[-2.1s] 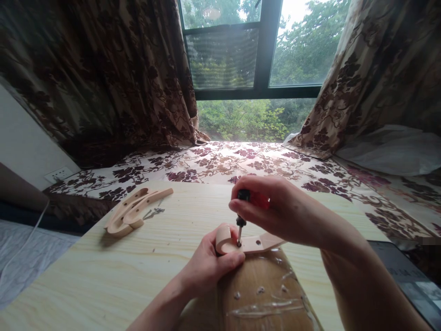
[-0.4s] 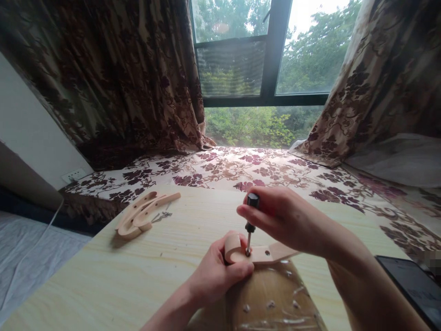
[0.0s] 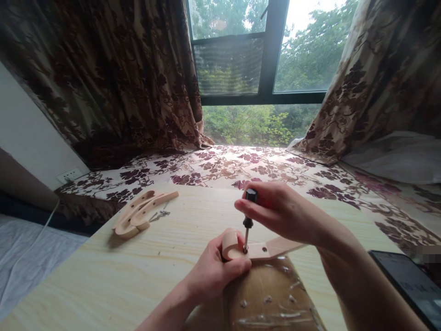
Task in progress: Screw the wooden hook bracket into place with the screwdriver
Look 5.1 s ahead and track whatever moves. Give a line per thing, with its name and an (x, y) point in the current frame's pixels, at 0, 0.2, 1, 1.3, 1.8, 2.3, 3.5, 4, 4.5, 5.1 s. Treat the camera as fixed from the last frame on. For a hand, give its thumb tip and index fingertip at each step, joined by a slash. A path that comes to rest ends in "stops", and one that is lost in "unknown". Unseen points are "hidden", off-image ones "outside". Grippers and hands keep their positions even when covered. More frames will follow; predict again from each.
black-handled screwdriver: (249, 215) (245, 220) (246, 216) (247, 219) (249, 219) (247, 230) (242, 250) (240, 247) (241, 246) (237, 241)
curved wooden hook bracket: (254, 250) (253, 250) (253, 250) (252, 250) (253, 251) (244, 256) (238, 269) (239, 268) (239, 268) (238, 265)
small metal screw: (245, 250) (245, 251) (245, 250) (245, 250) (245, 250) (235, 257) (229, 274) (226, 271) stops
left hand: (252, 263)/(243, 251) (254, 262)/(242, 252) (251, 264)/(240, 253) (250, 262)/(238, 252) (249, 263)/(241, 251) (238, 275)/(234, 258) (237, 276)/(231, 263) unknown
right hand: (237, 205)/(255, 215) (234, 219)/(245, 224) (236, 215)/(247, 224) (238, 220)/(246, 228) (241, 219)/(248, 226) (249, 241)/(246, 241) (247, 246)/(247, 256) (241, 245)/(246, 254) (244, 239)/(247, 249) (241, 237)/(242, 244)

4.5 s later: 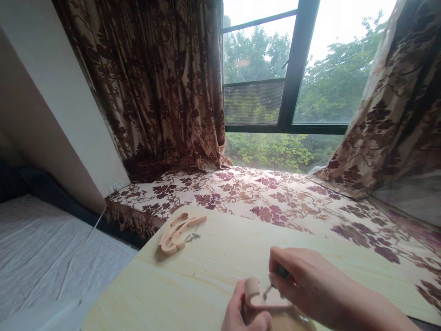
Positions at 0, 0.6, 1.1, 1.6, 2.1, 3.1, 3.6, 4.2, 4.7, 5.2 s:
black-handled screwdriver: (276, 279) (273, 275) (274, 273) (275, 272) (271, 276) (271, 278) (273, 277) (273, 272) (272, 275) (274, 269)
left hand: (271, 319)/(261, 292) (272, 311)/(263, 291) (272, 306)/(264, 290) (267, 300)/(262, 290) (268, 299)/(263, 293) (266, 295)/(261, 287) (267, 296)/(261, 289) (269, 297)/(263, 290) stops
right hand: (278, 274)/(281, 283) (276, 272)/(277, 279) (279, 277)/(279, 280) (278, 273)/(278, 275) (273, 272)/(277, 275) (271, 283)/(279, 281) (275, 286)/(275, 279) (280, 276)/(274, 269) (278, 275)/(283, 279) (279, 275)/(275, 272)

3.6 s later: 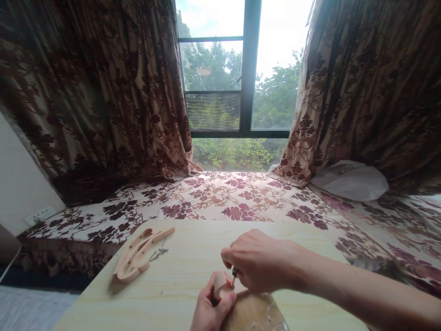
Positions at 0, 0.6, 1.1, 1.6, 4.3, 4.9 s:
black-handled screwdriver: (235, 270) (235, 266) (234, 269) (236, 263) (256, 248) (251, 243)
curved wooden hook bracket: (236, 287) (238, 287) (239, 288) (239, 285) (240, 271) (238, 279)
small metal screw: (233, 286) (233, 285) (234, 285) (233, 284) (233, 273) (231, 279)
left hand: (234, 292)/(231, 288) (236, 291)/(232, 288) (236, 293)/(233, 290) (236, 292)/(232, 289) (238, 289)/(231, 272) (233, 285)/(230, 279)
right hand: (236, 278)/(237, 272) (240, 268)/(236, 263) (238, 267)/(243, 269) (239, 267)/(237, 266) (267, 262)/(260, 252) (247, 241)/(252, 248)

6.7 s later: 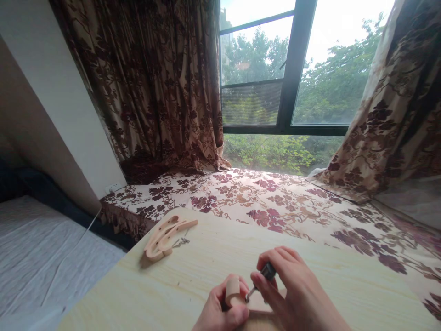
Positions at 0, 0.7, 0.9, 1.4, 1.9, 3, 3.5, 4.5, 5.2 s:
black-handled screwdriver: (263, 277) (262, 281) (254, 277) (248, 268) (246, 268) (253, 267) (251, 269) stops
right hand: (258, 273)/(264, 283) (255, 278)/(260, 286) (248, 273)/(254, 283) (242, 264)/(246, 269) (240, 265)/(244, 271) (245, 265)/(253, 268) (243, 266)/(250, 271) (241, 269)/(248, 275) (242, 268)/(248, 275)

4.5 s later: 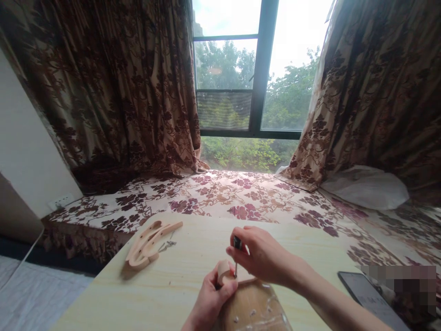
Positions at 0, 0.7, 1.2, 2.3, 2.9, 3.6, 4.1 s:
black-handled screwdriver: (237, 249) (238, 251) (241, 254) (241, 259) (242, 257) (235, 258) (235, 256)
small metal screw: (236, 276) (236, 277) (238, 284) (236, 281) (238, 283) (237, 290) (240, 285)
left hand: (238, 281)/(233, 280) (237, 280)/(233, 276) (236, 275)/(237, 271) (238, 291)/(234, 282) (237, 286)/(233, 281) (240, 291)/(234, 285) (240, 286)/(234, 281)
right hand: (231, 251)/(237, 255) (232, 250)/(236, 255) (234, 252)/(239, 255) (247, 266)/(240, 269) (244, 263)/(236, 255) (238, 257)/(238, 260) (234, 255)/(236, 258)

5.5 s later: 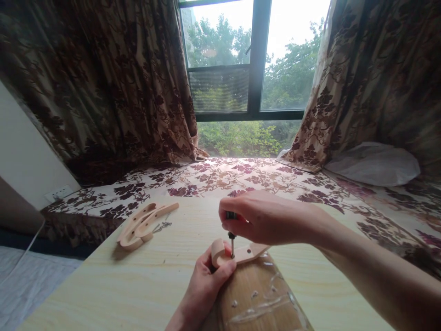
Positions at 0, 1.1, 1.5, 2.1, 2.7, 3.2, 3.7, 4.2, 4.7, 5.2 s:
black-handled screwdriver: (232, 223) (238, 218) stops
curved wooden hook bracket: (239, 253) (241, 245) stops
small metal screw: (233, 257) (236, 243) stops
left hand: (234, 261)/(230, 256) (241, 250)/(234, 249) (239, 251)/(238, 249) (242, 252)/(230, 251) (239, 254)/(232, 250) (240, 253)/(231, 250) stops
right hand: (230, 224)/(231, 228) (235, 211)/(233, 212) (232, 215)/(230, 212) (229, 218)/(228, 219) (235, 212)/(229, 210) (234, 212)/(231, 211) (235, 213)/(232, 213) (235, 212)/(232, 213) (235, 212)/(231, 210) (232, 210)/(230, 209)

